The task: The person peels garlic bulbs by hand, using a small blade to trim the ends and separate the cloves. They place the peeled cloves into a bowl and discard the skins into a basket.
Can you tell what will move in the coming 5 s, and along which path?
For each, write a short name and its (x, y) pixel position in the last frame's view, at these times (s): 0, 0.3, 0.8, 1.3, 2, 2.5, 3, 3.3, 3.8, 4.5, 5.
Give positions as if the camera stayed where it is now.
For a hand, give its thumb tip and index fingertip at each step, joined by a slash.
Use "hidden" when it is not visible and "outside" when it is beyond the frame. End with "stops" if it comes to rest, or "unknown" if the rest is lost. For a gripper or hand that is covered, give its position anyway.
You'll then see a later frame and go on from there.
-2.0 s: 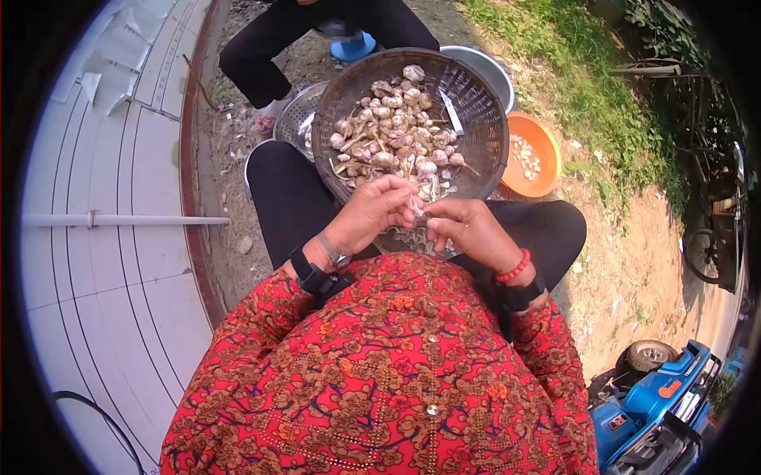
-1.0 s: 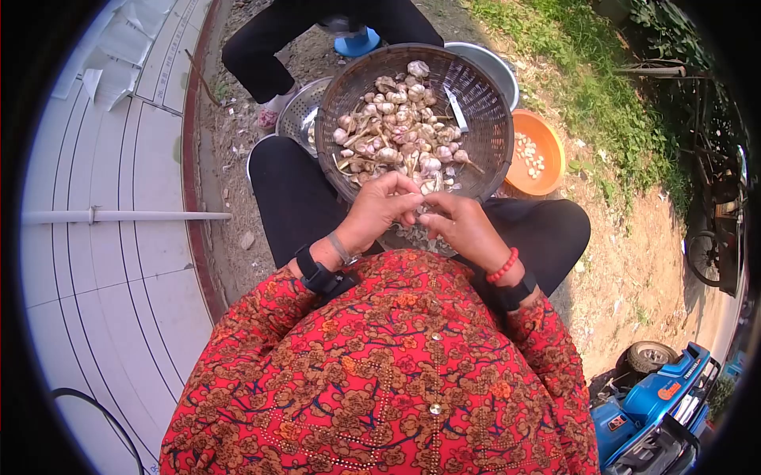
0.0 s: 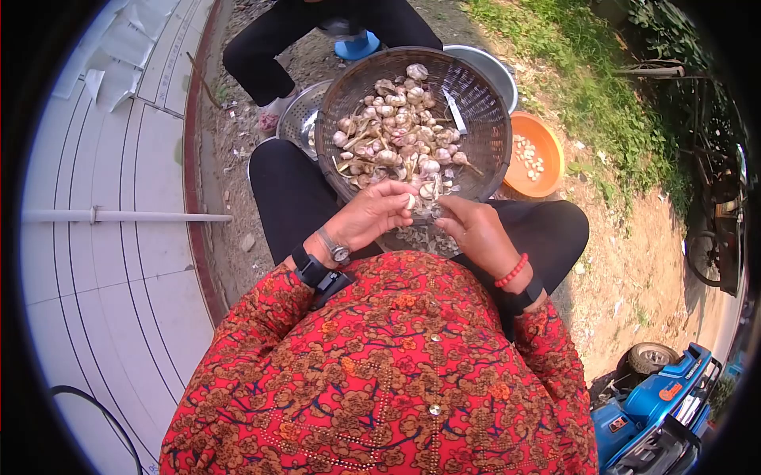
small metal blade: (433, 211) (425, 213) (426, 222) (430, 215) (436, 219) (433, 218) (448, 209) (446, 209) (457, 196) (514, 169) (569, 182)
small garlic clove: (410, 202) (414, 204) (417, 219) (418, 216) (407, 200) (412, 203) (432, 206) (433, 208) (444, 198) (495, 180) hidden
left hand: (405, 195)/(412, 193) (407, 199)/(412, 199) (415, 212)/(416, 211) (414, 211)/(420, 206) (403, 195)/(413, 191) (410, 193)/(411, 195) (430, 214)/(435, 200) (432, 215)/(432, 213) (421, 196)/(421, 184) (404, 177)/(409, 174) (421, 189)/(425, 184)
right hand: (442, 224)/(442, 207) (429, 225)/(431, 207) (429, 230)/(432, 222) (433, 224)/(431, 212) (447, 235)/(442, 208) (438, 228)/(429, 208) (440, 228)/(441, 190) (439, 228)/(440, 191) (444, 209)/(440, 199) (495, 174)/(497, 176) (576, 157)/(572, 160)

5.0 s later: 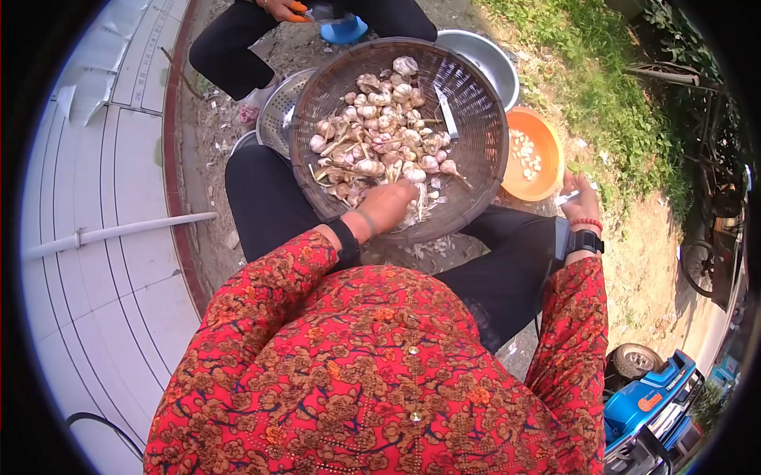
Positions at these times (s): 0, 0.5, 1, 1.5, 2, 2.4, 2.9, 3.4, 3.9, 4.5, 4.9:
small metal blade: (567, 197) (548, 188) (441, 211) (427, 236) (451, 230) (453, 219) (440, 230) (431, 241) (401, 262) stops
plump garlic clove: hidden hidden (419, 215) (407, 240) (428, 235) (429, 217) (412, 224) (384, 233) (380, 251) (384, 261) (385, 262)
left hand: (404, 203)/(408, 198) (412, 205)/(413, 203) (420, 218)/(412, 213) (404, 239)/(401, 237) (415, 131)/(417, 107) (424, 226)/(417, 209) (415, 231)/(406, 223) (381, 238)/(388, 219) (381, 256)/(382, 243) (389, 270)/(389, 255) (390, 271)/(389, 258)
right hand: (578, 172)/(573, 173) (546, 166)/(539, 160) (422, 229)/(420, 211) (405, 253)/(409, 245) (429, 242)/(428, 228) (428, 228)/(433, 212) (411, 238)/(419, 221) (424, 257)/(428, 225) (405, 280)/(405, 247) (404, 285)/(407, 259) (404, 282)/(406, 256)

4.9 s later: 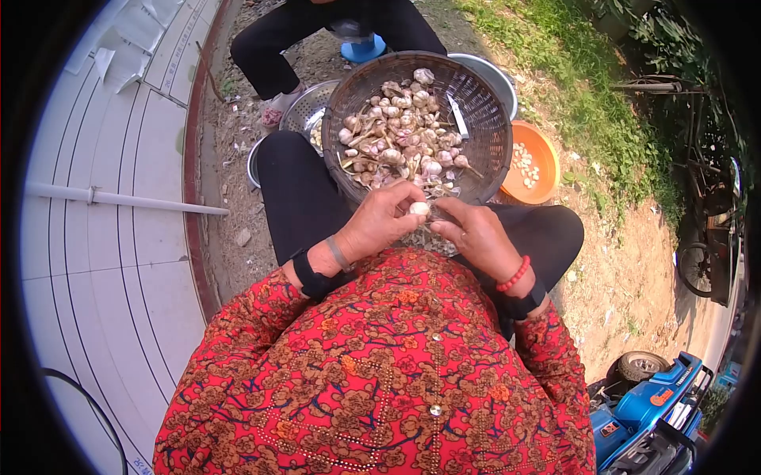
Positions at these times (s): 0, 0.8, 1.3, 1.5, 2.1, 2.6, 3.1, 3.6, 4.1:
small metal blade: (438, 213) (438, 211) (441, 210) (441, 200) (437, 197) (447, 200) (441, 211) stops
plump garlic clove: (420, 209) (421, 208) (425, 206) (425, 196) (417, 192) (412, 184) (425, 203) (429, 210) (420, 185)
left hand: (424, 216)/(423, 207) (422, 216)/(423, 208) (426, 208)/(433, 205) (427, 198)/(431, 192) (407, 176)/(420, 172) (402, 177)/(420, 173) (425, 214)/(430, 198) (427, 220)/(435, 204) (413, 189)/(420, 176)
right hand: (437, 227)/(437, 206) (435, 225)/(434, 209) (441, 216)/(435, 213) (441, 207)/(433, 202) (438, 204)/(431, 200) (447, 210)/(450, 197) (442, 223)/(439, 214) (444, 223)/(445, 211) (448, 219)/(446, 217)

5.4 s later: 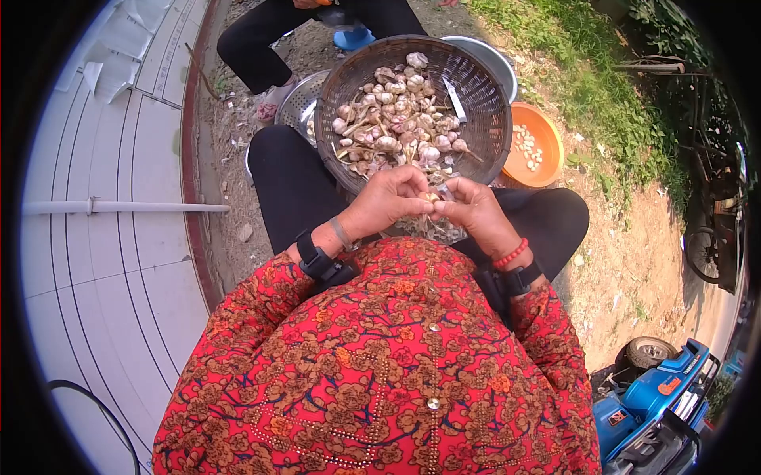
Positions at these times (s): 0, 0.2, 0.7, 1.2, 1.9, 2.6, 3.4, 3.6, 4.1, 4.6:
small metal blade: (445, 191) (447, 185) (445, 179) (455, 181) (445, 175) (447, 203) (450, 207) (451, 203) stops
left hand: (429, 203)/(426, 195) (428, 198)/(423, 190) (424, 193)/(427, 191) (421, 176)/(423, 181) (427, 189)/(426, 189) (425, 205)/(434, 192) (425, 204)/(437, 196) (418, 191)/(432, 182) (423, 197)/(429, 188) (429, 211)/(435, 198)
right hand: (437, 204)/(435, 196) (438, 194)/(437, 189) (440, 188)/(434, 189) (441, 192)/(444, 185) (430, 195)/(434, 162) (448, 218)/(442, 202) (453, 214)/(442, 211) (454, 210)/(441, 208) (459, 216)/(461, 220) (450, 216)/(447, 210)

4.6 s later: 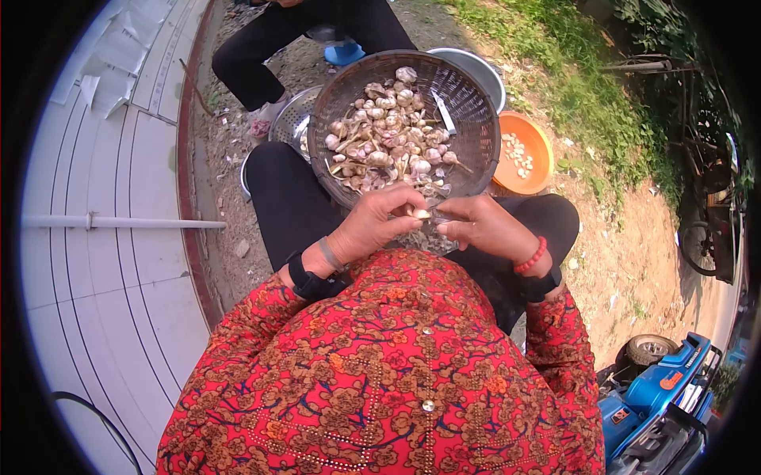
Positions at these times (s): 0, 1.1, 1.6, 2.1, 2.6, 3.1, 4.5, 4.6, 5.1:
small metal blade: (438, 214) (442, 209) (436, 217) (438, 220) (435, 220) (435, 212) (438, 197) (440, 196) (524, 172)
plump garlic clove: (421, 214) (413, 198) (421, 212) (422, 218) (412, 202) (412, 204) (426, 215) (427, 214) (509, 161)
left hand: (420, 224)/(425, 211) (413, 205)/(419, 193) (419, 221)/(423, 210) (418, 226)/(426, 216) (409, 203)/(416, 195) (408, 202)/(410, 196) (429, 220)/(433, 203) (428, 221)/(435, 201) (397, 197)/(400, 188)
right hand: (441, 228)/(438, 222) (444, 222)/(440, 208) (437, 226)/(430, 218) (442, 226)/(428, 221) (442, 226)/(428, 221) (438, 223)/(435, 203) (429, 212)/(423, 194) (433, 211)/(426, 194) (520, 159)/(514, 151)

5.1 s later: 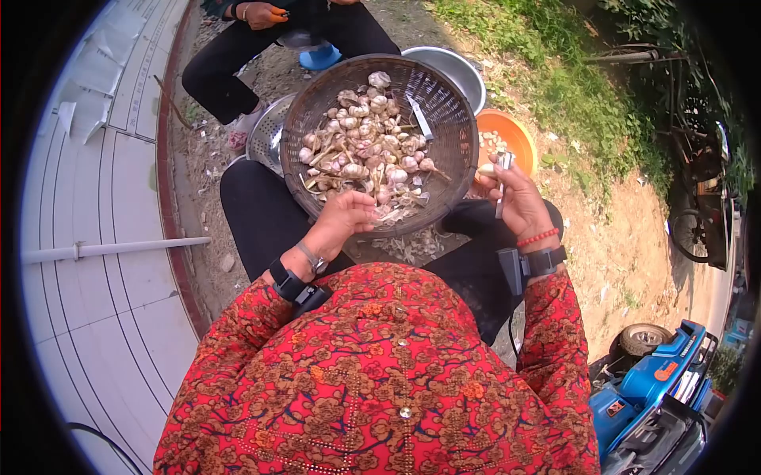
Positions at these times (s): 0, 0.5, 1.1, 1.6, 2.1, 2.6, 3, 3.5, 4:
small metal blade: (503, 180) (537, 168) (404, 221) (399, 241) (402, 249) (401, 239) (400, 238) stops
pinkish garlic clove: (379, 221) (379, 213) (379, 219) (385, 239) (387, 245) (393, 235) (384, 228) (375, 221) (385, 236)
left hand: (371, 213)/(374, 204) (375, 211)/(379, 202) (374, 212)/(383, 207) (378, 237)/(383, 231) (380, 242)/(385, 238) (388, 237)/(394, 224) (387, 235)/(396, 226) (371, 212)/(382, 207) (387, 244)/(386, 236)
right hand: (498, 168)/(492, 158) (539, 153)/(533, 152) (412, 235)/(404, 223) (400, 255)/(395, 253) (405, 257)/(392, 256) (404, 247)/(393, 246) (400, 239)/(387, 237) (398, 243)/(394, 240) (404, 246)/(405, 244)

